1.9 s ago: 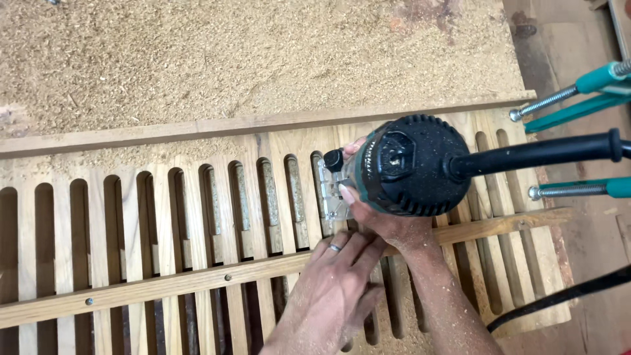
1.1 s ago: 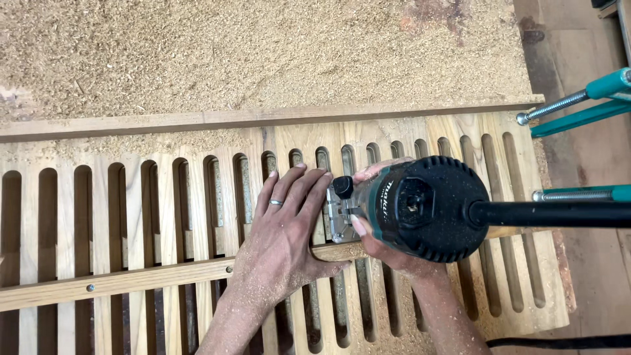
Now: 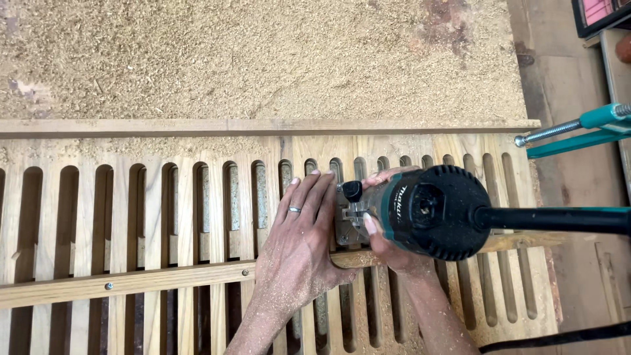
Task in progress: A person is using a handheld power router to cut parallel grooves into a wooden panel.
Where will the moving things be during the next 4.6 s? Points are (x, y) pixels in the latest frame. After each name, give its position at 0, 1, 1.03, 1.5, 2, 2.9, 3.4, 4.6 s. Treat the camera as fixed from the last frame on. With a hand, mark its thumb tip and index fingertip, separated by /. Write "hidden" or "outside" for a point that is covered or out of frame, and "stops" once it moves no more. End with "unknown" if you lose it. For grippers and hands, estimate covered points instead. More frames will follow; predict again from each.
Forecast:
teal and black corded trim router: (414, 211) (410, 137) (409, 137) (413, 138) (409, 166) (415, 209) (415, 169) (417, 152)
left hand: (362, 267)/(337, 179) (360, 278)/(339, 180) (362, 278)/(339, 180) (364, 281)/(344, 182) (362, 271)/(343, 204) (368, 264)/(349, 214) (359, 231)/(349, 187) (360, 207)/(353, 167)
right hand: (366, 206)/(384, 178) (367, 150)/(384, 114) (368, 151)/(383, 115) (365, 152)/(389, 117) (358, 184)/(372, 147) (362, 217)/(381, 180) (366, 177)/(393, 144) (372, 173)/(383, 138)

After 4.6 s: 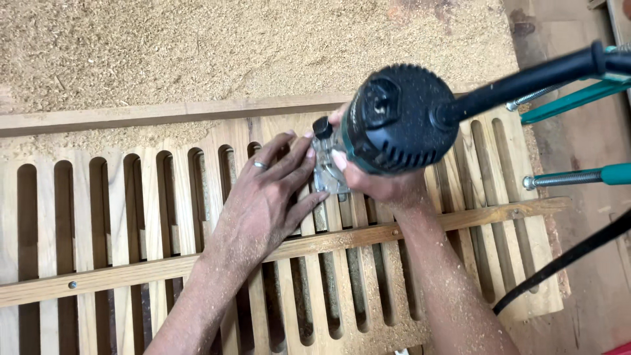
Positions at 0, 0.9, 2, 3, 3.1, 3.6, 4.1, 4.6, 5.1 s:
teal and black corded trim router: (385, 128) (385, 119) (354, 116) (317, 116) (317, 116) (321, 116) (335, 116) (364, 135) (371, 164)
left hand: (331, 194)/(321, 151) (336, 206)/(325, 142) (340, 195)/(327, 145) (304, 197)/(295, 157) (304, 196)/(297, 156) (305, 202)/(295, 156) (306, 219)/(296, 164) (305, 228)/(296, 167) (307, 229)/(297, 169)
right hand: (335, 155)/(343, 115) (337, 140)/(348, 113) (332, 77)/(337, 84) (288, 71)/(297, 81) (290, 69)/(300, 76) (292, 77)/(300, 82) (295, 106)/(313, 93) (310, 157)/(321, 129) (317, 182)/(320, 148)

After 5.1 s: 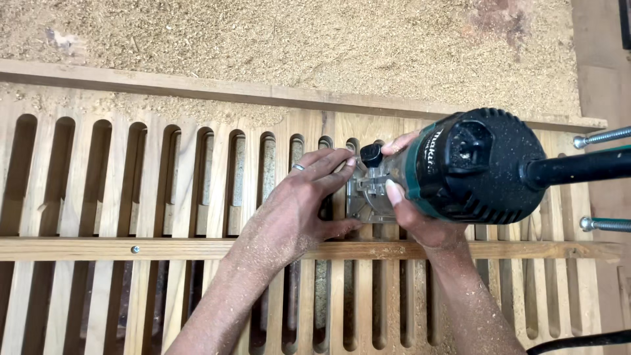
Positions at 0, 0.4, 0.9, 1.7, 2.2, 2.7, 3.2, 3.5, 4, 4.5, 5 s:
teal and black corded trim router: (444, 173) (447, 177) (438, 178) (445, 159) (445, 144) (445, 133) (438, 124) (441, 117) (424, 113) (428, 126) (433, 172)
left hand: (358, 227)/(358, 166) (362, 224)/(356, 163) (365, 226)/(354, 162) (366, 208)/(355, 163) (361, 197)/(355, 162) (343, 193)/(349, 161) (359, 201)/(351, 165) (366, 199)/(355, 155) (390, 259)/(360, 156) (391, 263)/(362, 169) (390, 256)/(360, 193)
right hand: (388, 181)/(396, 149) (376, 189)/(408, 146) (376, 185)/(400, 149) (379, 162)/(409, 137) (369, 141)/(416, 108) (394, 142)/(427, 113) (364, 126)/(401, 95) (372, 116)/(401, 88) (370, 145)/(412, 108) (363, 145)/(419, 119) (386, 194)/(407, 171)

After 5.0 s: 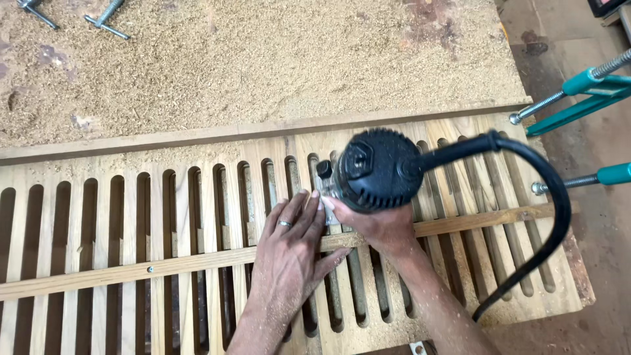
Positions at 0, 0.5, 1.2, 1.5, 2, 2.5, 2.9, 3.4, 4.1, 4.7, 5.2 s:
teal and black corded trim router: (369, 176) (370, 151) (362, 169) (369, 182) (376, 196) (371, 200) (373, 184) (371, 183) (369, 191) (377, 150) (371, 142)
left hand: (351, 252)/(320, 204) (383, 267)/(377, 239) (343, 255)/(303, 188) (347, 256)/(319, 177) (335, 260)/(316, 181) (344, 269)/(312, 182) (351, 254)/(307, 176) (274, 189)/(303, 147) (264, 177)/(282, 169) (302, 188)/(310, 157) (331, 192)/(317, 149)
right hand: (327, 201)/(343, 179) (325, 181)/(340, 190) (322, 201)/(364, 172) (344, 208)/(324, 206) (331, 212)/(345, 181) (329, 213)/(344, 179) (330, 198)/(350, 161) (338, 203)/(348, 164) (330, 197)/(346, 162) (335, 170)/(339, 137) (325, 158)/(333, 141)

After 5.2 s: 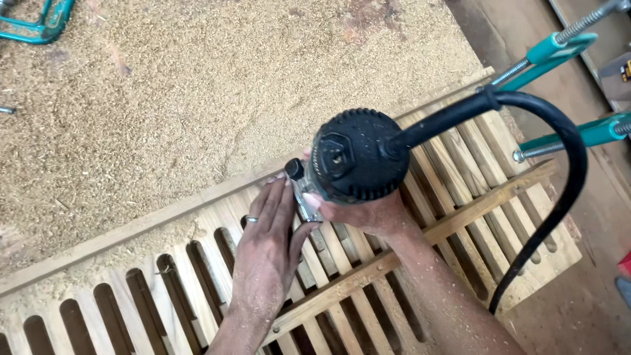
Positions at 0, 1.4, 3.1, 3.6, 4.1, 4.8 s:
teal and black corded trim router: (350, 163) (373, 219) (338, 166) (366, 206) (354, 199) (324, 204)
left hand: (321, 225)/(292, 183) (357, 290)/(305, 230) (357, 285)/(292, 222) (347, 280)/(283, 212) (331, 268)/(297, 215) (330, 266)/(304, 217)
right hand: (308, 200)/(310, 176) (330, 263)/(335, 220) (301, 196)/(315, 147) (337, 226)/(337, 185) (344, 237)/(338, 186) (289, 181)/(319, 167)

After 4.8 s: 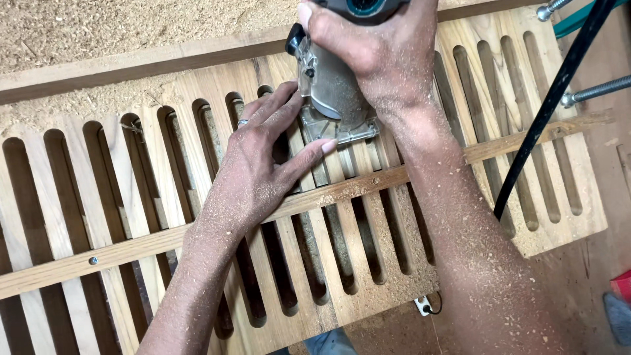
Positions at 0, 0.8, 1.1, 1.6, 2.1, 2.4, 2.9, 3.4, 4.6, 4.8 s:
teal and black corded trim router: (340, 59) (330, 50) (317, 27) (300, 36) (309, 42) (323, 30) (357, 53) (360, 74) (366, 71) (366, 52)
left hand: (333, 144)/(311, 92) (331, 127)/(314, 95) (317, 119)/(307, 100) (298, 123)/(285, 96) (303, 137)/(285, 93) (306, 154)/(282, 97) (307, 165)/(287, 101) (304, 168)/(282, 101) (311, 150)/(277, 93) (303, 142)/(280, 94)
right hand: (303, 6)/outside outside outside outside outside (274, 13)/outside (292, 70)/(310, 29) (304, 99)/(324, 35) (311, 90)/(322, 44) (306, 77)/(320, 31)

